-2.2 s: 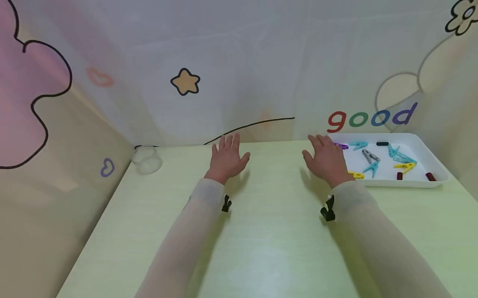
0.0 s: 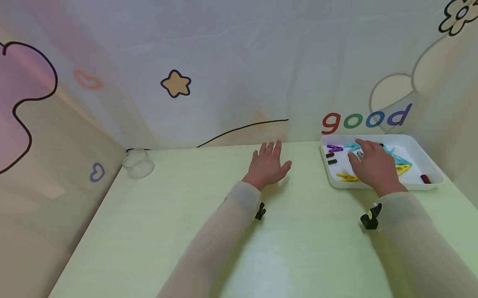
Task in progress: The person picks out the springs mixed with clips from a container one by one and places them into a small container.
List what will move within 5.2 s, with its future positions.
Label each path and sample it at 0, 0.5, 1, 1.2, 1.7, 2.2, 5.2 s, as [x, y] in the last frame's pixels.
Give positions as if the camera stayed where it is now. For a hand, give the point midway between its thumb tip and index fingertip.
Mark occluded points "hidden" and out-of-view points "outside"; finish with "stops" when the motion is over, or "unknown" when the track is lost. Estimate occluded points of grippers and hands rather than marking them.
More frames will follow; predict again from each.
white rectangular tray: [380, 161] [380, 161] [380, 161] [380, 161] [380, 161] [380, 161] [362, 171]
left hand: [284, 151] [293, 153] [299, 153] [303, 154] [310, 154] [317, 157] [311, 169]
right hand: [347, 146] [358, 147] [372, 146] [378, 146] [394, 150] [408, 154] unknown

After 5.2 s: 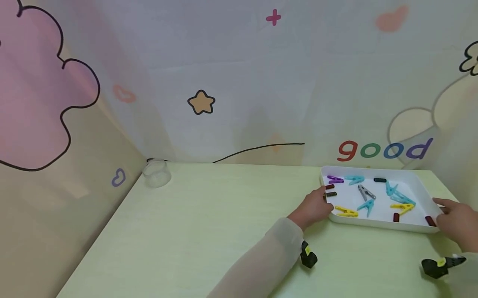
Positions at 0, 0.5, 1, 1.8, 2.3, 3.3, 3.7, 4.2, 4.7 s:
white rectangular tray: [379, 199] [375, 200] [368, 200] [358, 200] [351, 200] [333, 200] [330, 201] [319, 201] [314, 202]
left hand: [326, 192] [321, 194] [316, 194] [304, 194] [298, 195] [283, 194] [280, 195] [271, 196] [265, 197]

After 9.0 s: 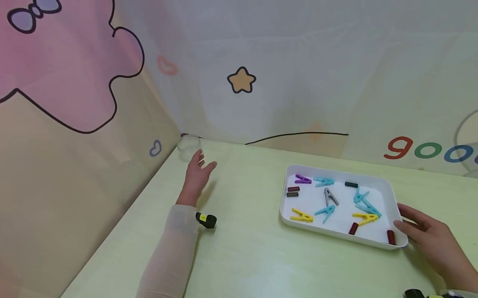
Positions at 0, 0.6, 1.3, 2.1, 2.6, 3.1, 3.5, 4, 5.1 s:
small clear round container: [190, 148] [190, 148] [190, 148] [189, 148] [189, 148] [190, 148] [190, 148] [195, 149] [205, 154]
left hand: [213, 155] [199, 151] [191, 149] [190, 146] [193, 146] [194, 146] [196, 146] [201, 148] [209, 151]

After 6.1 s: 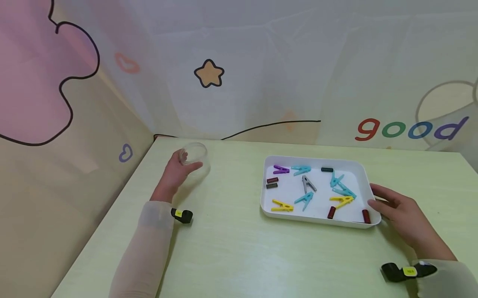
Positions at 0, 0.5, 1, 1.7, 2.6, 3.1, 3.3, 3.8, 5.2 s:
small clear round container: [195, 158] [204, 160] [216, 165] [225, 169] [236, 174] [240, 176] stops
left hand: [198, 155] [208, 156] [218, 160] [226, 164] [237, 169] [241, 172] [242, 173] stops

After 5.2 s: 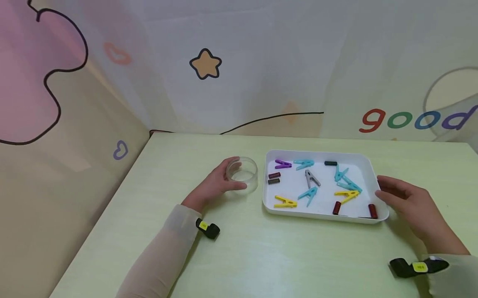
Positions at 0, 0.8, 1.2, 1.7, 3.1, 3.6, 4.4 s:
dark red spring: [336, 208] [336, 208] [336, 208] [336, 208] [334, 208] [329, 205] [326, 207]
right hand: [368, 180] [364, 180] [353, 186] [342, 195] [327, 206] [322, 205] [318, 208]

